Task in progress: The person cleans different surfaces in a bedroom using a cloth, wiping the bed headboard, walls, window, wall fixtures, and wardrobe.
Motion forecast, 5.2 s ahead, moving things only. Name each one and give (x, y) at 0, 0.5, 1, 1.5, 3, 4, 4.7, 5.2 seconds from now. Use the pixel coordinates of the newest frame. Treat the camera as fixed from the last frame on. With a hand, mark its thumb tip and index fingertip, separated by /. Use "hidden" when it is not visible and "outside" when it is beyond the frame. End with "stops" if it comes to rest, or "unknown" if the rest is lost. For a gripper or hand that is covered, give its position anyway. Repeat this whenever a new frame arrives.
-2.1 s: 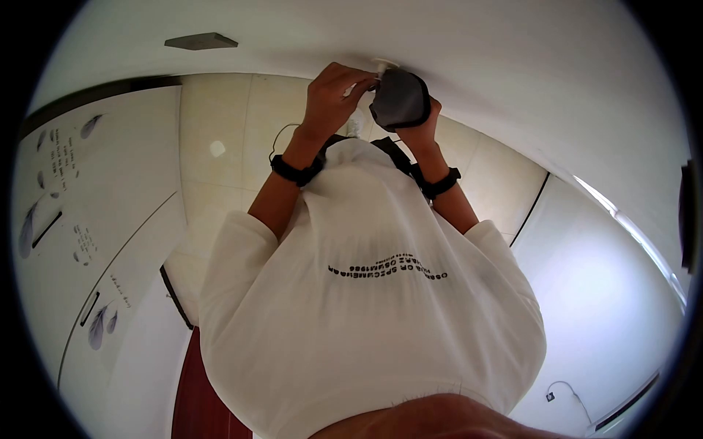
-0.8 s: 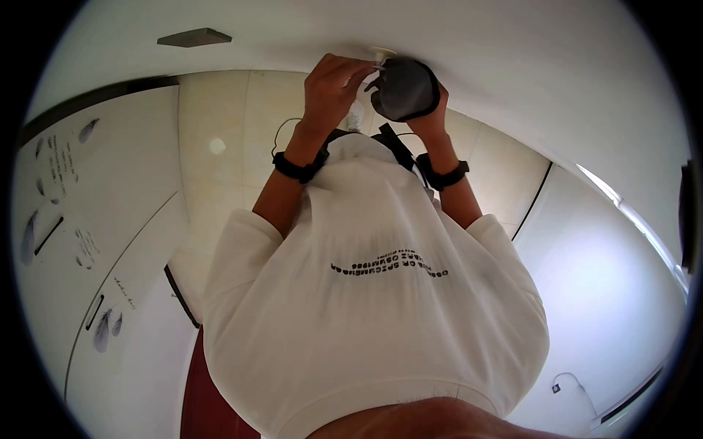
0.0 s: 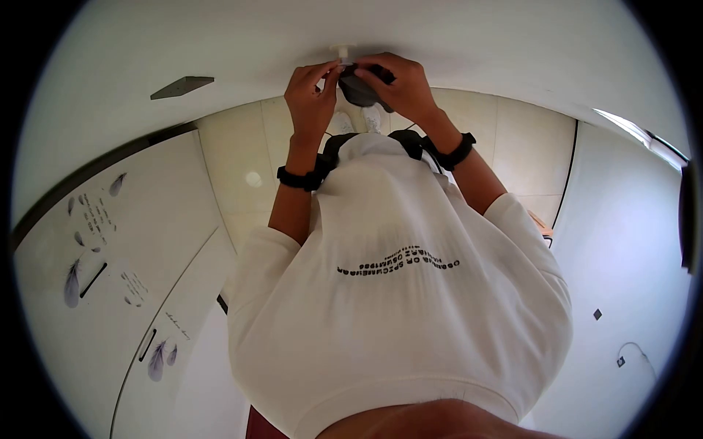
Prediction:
gray and blue cleaning cloth: (364, 88) (352, 85) (349, 83) (350, 82) (350, 91) (354, 110) (359, 107) (276, 103)
left hand: (340, 65)/(338, 57) (336, 66)/(336, 58) (333, 67)/(334, 58) (333, 67)/(334, 59) (330, 74)/(331, 66) (343, 77)/(343, 72) (362, 107)/(360, 81) (247, 106)/(263, 90)
right hand: (361, 71)/(361, 57) (352, 64)/(350, 58) (350, 65)/(348, 59) (350, 65)/(350, 59) (350, 74)/(347, 67) (353, 88)/(345, 70) (343, 73)/(351, 67) (354, 62)/(354, 55)

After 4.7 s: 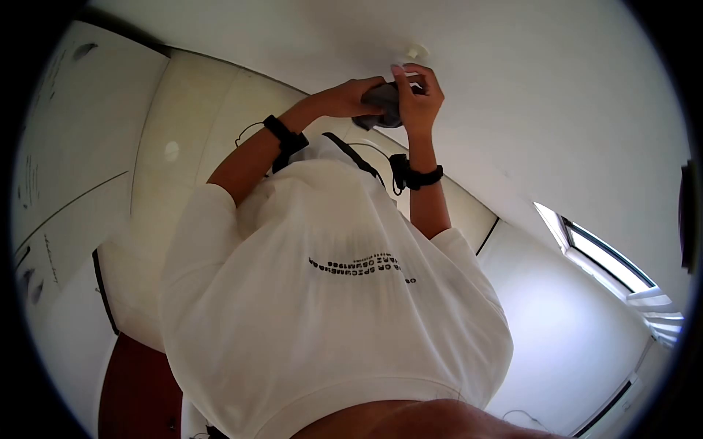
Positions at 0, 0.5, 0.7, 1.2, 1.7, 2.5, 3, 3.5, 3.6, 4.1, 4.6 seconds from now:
gray and blue cleaning cloth: (381, 104) (309, 56) (350, 84) (365, 65) (368, 63) (355, 46) (372, 30) (280, 20) (247, 10) outside hidden
left hand: (381, 107)/(390, 87) (288, 39)/(307, 39) (346, 42)/(345, 39) (404, 67)/(406, 53) (409, 60)/(404, 52) (356, 69)/(352, 49) (348, 38)/(361, 22) (266, 11)/(277, 5) (238, 3)/outside outside unknown
right hand: (397, 69)/(406, 69) (409, 68)/(413, 63) (412, 69)/(416, 66) (417, 66)/(424, 64) (416, 67)/(417, 71) (378, 59)/(383, 43) (370, 41)/(396, 20) (340, 25)/(354, 20) (327, 24)/(335, 21) outside unknown

